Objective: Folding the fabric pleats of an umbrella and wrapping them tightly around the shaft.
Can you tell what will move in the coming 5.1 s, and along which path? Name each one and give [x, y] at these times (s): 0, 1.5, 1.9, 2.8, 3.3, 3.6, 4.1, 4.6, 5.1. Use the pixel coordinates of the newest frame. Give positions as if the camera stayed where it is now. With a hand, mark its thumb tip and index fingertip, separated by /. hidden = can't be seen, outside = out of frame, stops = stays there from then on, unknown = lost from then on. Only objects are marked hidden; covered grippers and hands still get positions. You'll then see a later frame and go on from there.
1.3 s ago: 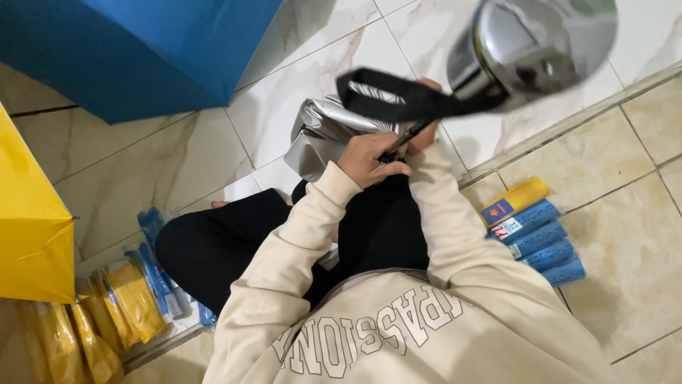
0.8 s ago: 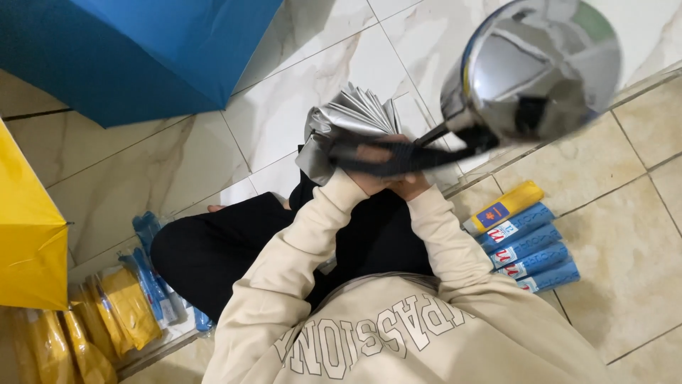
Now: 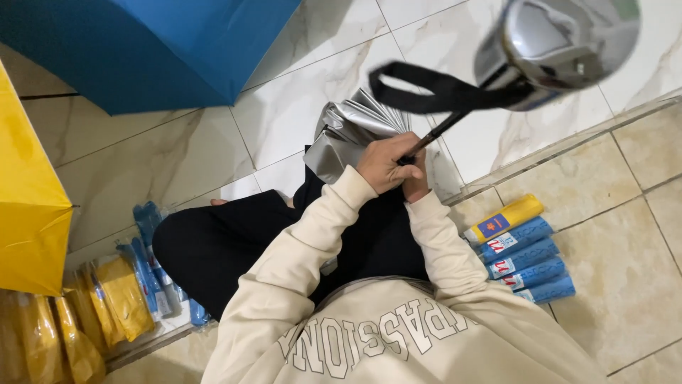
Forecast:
silver and yellow folding umbrella: [362, 130] [377, 144] [375, 150] stops
left hand: [425, 178]/[420, 158] [399, 171]/[398, 154] [359, 188]/[353, 193] [345, 212]/[351, 218] [308, 207]/[315, 203] [341, 214]/[336, 210] [352, 186]/[352, 183] [356, 203]/[348, 207] [372, 209]/[364, 206]
right hand: [416, 160]/[420, 142] [423, 144]/[423, 160] [434, 139]/[427, 156] [431, 138]/[424, 153] [428, 140]/[423, 154] [426, 141]/[423, 155] stops

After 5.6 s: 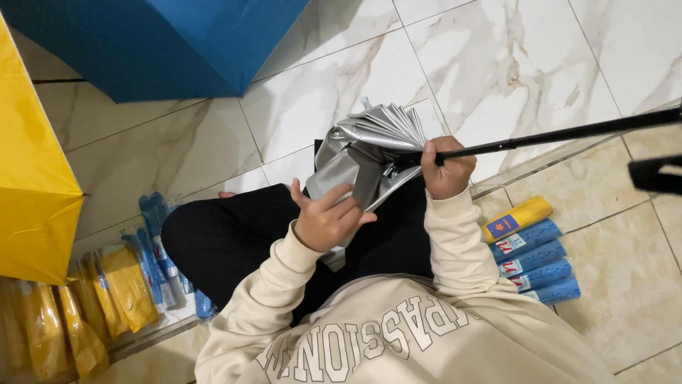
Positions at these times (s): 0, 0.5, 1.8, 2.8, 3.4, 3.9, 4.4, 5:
silver and yellow folding umbrella: [382, 151] [381, 152] [397, 141] [394, 137] [390, 144] [391, 145] [391, 146] [387, 154]
left hand: [376, 209]/[354, 211] [352, 168]/[333, 145] [407, 197]/[428, 153] [413, 198]/[429, 154] [369, 206]/[376, 172] [394, 219]/[396, 190] [359, 197]/[368, 196] [371, 168]/[388, 191]
right hand: [429, 143]/[427, 155] [425, 142]/[422, 156] [406, 156]/[425, 149] [408, 136]/[422, 143] [421, 126]/[421, 138] [425, 126]/[425, 136] [425, 129]/[424, 143] [411, 132]/[414, 147]

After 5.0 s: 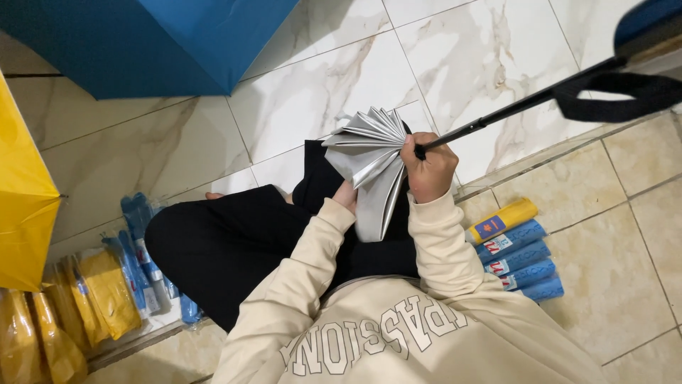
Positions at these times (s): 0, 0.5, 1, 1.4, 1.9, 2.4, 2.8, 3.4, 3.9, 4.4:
silver and yellow folding umbrella: [382, 155] [380, 154] [382, 152] [383, 149] [383, 152] [385, 151] [388, 138] [385, 132] [378, 124] [368, 129]
left hand: [365, 169]/[381, 192] [377, 176]/[381, 195] [384, 182]/[378, 196] [370, 169]/[362, 166] [390, 163]/[387, 159] [390, 171]/[394, 167] [408, 174]/[399, 163] [420, 172]/[425, 139] [418, 167]/[420, 141] [426, 162]/[410, 149]
right hand: [408, 134]/[410, 149] [407, 133]/[410, 148] [408, 133]/[412, 149] [408, 138]/[413, 153] [403, 139]/[409, 154] [404, 140]/[410, 153] [403, 144]/[412, 152] [426, 183]/[429, 125] [443, 167]/[433, 148] [460, 136]/[451, 149]

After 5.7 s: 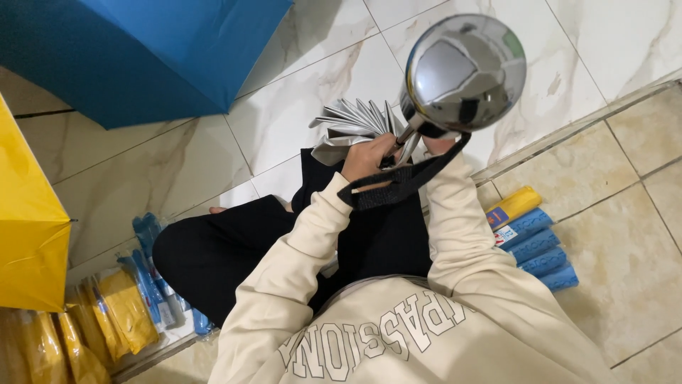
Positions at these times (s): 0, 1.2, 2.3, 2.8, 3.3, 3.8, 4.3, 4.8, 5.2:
silver and yellow folding umbrella: [364, 126] [364, 120] [335, 109] [359, 132] [355, 136] [352, 140] [354, 142] [352, 145] [354, 139]
left hand: [407, 150]/[392, 158] [413, 146]/[401, 146] [402, 127]/[387, 126] [429, 167]/[411, 153] [406, 216]/[391, 147] [407, 219]/[388, 151] [410, 226]/[391, 156] [407, 209]/[387, 151] [407, 201]/[386, 153]
right hand: [419, 107]/[423, 119] [402, 132]/[408, 106] [384, 185]/[384, 148] [392, 168]/[403, 153] [392, 153]/[405, 142] [390, 145]/[395, 147] [399, 148]/[401, 155] [396, 144]/[397, 153] [391, 149]/[398, 155]

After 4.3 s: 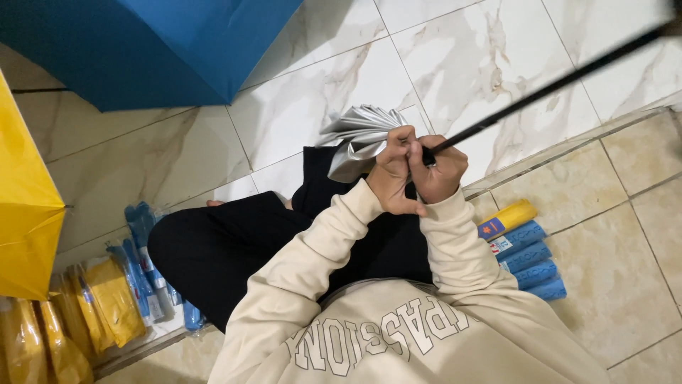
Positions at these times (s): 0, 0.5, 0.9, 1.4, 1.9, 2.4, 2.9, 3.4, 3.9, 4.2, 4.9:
silver and yellow folding umbrella: [369, 134] [366, 138] [367, 133] [369, 135] [387, 137] [386, 150] [384, 154] [385, 156] [387, 153] [387, 156] [388, 170]
left hand: [421, 221]/[406, 150] [417, 204]/[401, 145] [418, 197]/[399, 148] [406, 159]/[404, 143] [391, 146]/[396, 139] [373, 170]/[358, 169] [371, 179]/[352, 182] [368, 186]/[360, 187] [377, 196]/[350, 158] [376, 199]/[371, 194] [339, 181]/[347, 150]
right hand: [413, 143]/[414, 150] [409, 140]/[409, 148] [403, 145]/[409, 151] [410, 138]/[411, 152] [417, 135]/[414, 150] [419, 141]/[417, 153] [419, 143]/[418, 155] [421, 141]/[420, 150] [435, 136]/[432, 144] [431, 139]/[427, 147] [440, 147]/[434, 152]

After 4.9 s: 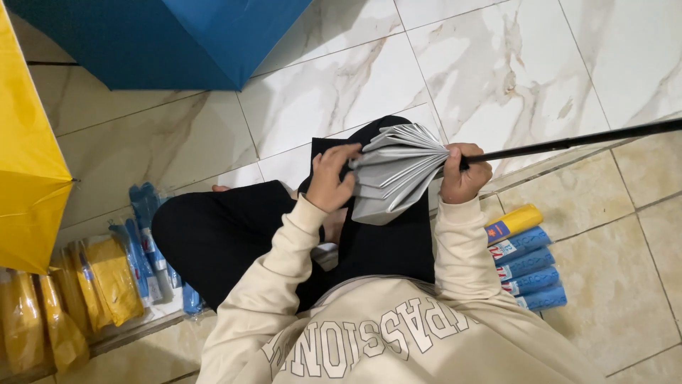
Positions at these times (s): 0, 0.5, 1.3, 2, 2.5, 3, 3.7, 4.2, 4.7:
silver and yellow folding umbrella: [400, 169] [414, 177] [328, 158] [276, 141] [287, 145] [279, 153] [293, 146] [295, 148] [297, 154]
left hand: [348, 176]/[359, 145] [381, 171]/[389, 172] [337, 153]/[343, 150] [292, 171]/[293, 167] [266, 186]/[266, 183] [282, 133]/[275, 136] [290, 130]/[278, 136] [297, 128]/[293, 133] [278, 122]/[284, 126]
right hand: [455, 150]/[448, 154] [462, 158]/[456, 161] [372, 193]/[370, 187] [312, 196]/[321, 173] [304, 203]/[317, 200] [323, 212]/[325, 214] [309, 205]/[318, 207] [313, 210]/[315, 199] [304, 197]/[322, 215]

